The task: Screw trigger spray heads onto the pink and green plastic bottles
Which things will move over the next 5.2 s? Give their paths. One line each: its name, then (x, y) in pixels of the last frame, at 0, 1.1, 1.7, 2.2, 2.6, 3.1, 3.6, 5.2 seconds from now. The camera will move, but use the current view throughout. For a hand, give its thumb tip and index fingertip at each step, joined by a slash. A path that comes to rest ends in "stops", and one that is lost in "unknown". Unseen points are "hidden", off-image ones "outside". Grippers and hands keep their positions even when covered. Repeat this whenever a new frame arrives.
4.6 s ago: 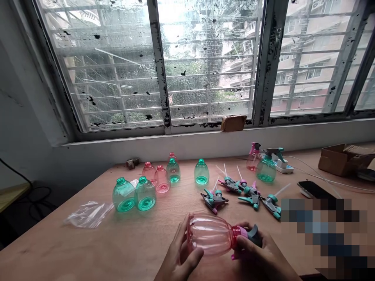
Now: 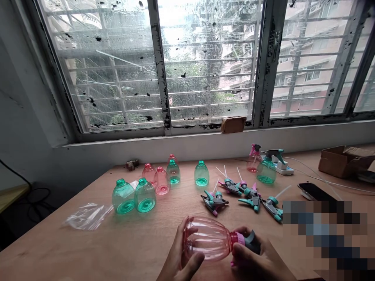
pink plastic spray bottle with pink and grey head: (210, 240) (213, 238) (212, 240) (211, 240) (211, 238) (209, 241) (210, 241) (212, 261)
left hand: (196, 253)/(190, 218) (202, 258)/(186, 214) (200, 257)/(189, 216) (198, 252)/(191, 217) (197, 254)/(186, 215) (195, 243)/(190, 219) (198, 258)/(188, 218) (188, 255)/(189, 227)
right hand: (234, 245)/(233, 243) (235, 243)/(234, 242) (234, 246)/(234, 243) (234, 247)/(233, 245) (234, 249)/(233, 246) (231, 255)/(230, 246) (233, 250)/(233, 247) unknown

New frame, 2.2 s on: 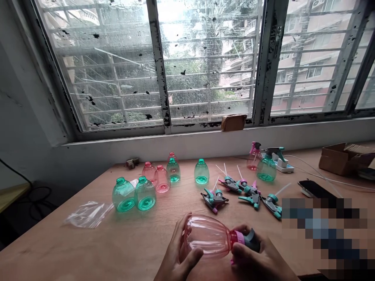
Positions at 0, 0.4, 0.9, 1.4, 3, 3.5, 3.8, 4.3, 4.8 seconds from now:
pink plastic spray bottle with pink and grey head: (210, 237) (211, 236) (209, 239) (210, 239) (212, 259) (211, 257) (212, 268) (229, 244) (249, 167)
left hand: (197, 249)/(190, 215) (197, 251)/(186, 213) (194, 240)/(190, 217) (197, 255)/(188, 215) (188, 252)/(188, 225) (193, 266)/(192, 224) outside/(186, 232) outside/(207, 230) outside/(212, 231)
right hand: (234, 244)/(232, 242) (234, 246)/(233, 243) (230, 252)/(229, 243) (232, 247)/(233, 243) unknown

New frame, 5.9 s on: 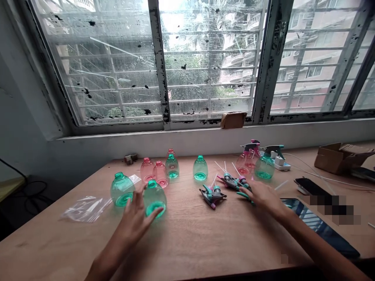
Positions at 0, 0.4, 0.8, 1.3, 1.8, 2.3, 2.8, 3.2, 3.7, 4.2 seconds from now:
green plastic bottle: (154, 201) (205, 221) (207, 221) (179, 212) (185, 218) (204, 230) (207, 230) (210, 231) (208, 229) (210, 234)
teal and grey trigger spray head: (248, 195) (249, 196) (253, 208) (257, 217) (267, 222) (260, 220) (254, 224) (255, 222) (257, 226) (259, 227)
left hand: (160, 208)/(151, 185) (205, 244)/(195, 213) (205, 237)/(194, 217) (159, 209)/(175, 207) (163, 208)/(180, 209) (182, 215)/(188, 211) (191, 231)/(190, 208) (208, 248)/(190, 207) (208, 247)/(190, 207) (207, 255)/(190, 208)
right hand: (242, 186)/(243, 183) (246, 199)/(244, 189) (252, 202)/(252, 200) (248, 217)/(246, 212) (268, 213)/(259, 213) (254, 221)/(245, 219) (234, 233)/(230, 221) (235, 228)/(235, 223) (236, 231)/(232, 224) (236, 232)/(235, 230)

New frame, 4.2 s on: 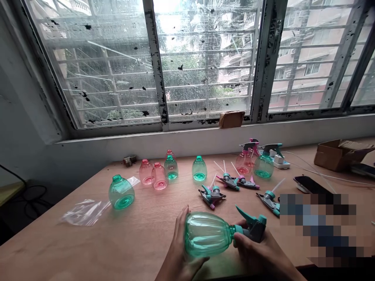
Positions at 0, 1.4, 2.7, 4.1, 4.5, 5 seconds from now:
left hand: (205, 256)/(188, 209) (209, 260)/(188, 208) (203, 246)/(190, 209) (205, 252)/(190, 211) stops

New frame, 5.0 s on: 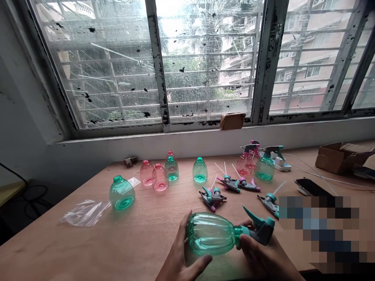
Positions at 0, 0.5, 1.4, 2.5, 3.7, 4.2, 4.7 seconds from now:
left hand: (208, 255)/(192, 212) (208, 259)/(191, 212) (203, 261)/(192, 213) (213, 272)/(194, 214) (212, 275)/(194, 215) (213, 269)/(192, 211) (211, 271)/(191, 212)

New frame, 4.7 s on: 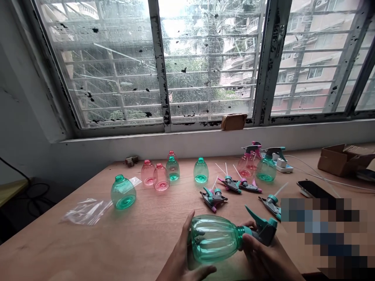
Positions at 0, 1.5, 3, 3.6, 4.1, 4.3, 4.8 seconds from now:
left hand: (212, 271)/(192, 212) (211, 264)/(193, 211) (211, 269)/(194, 215) (210, 268)/(190, 212) (212, 271)/(191, 211) (211, 275)/(193, 213) (214, 274)/(191, 212)

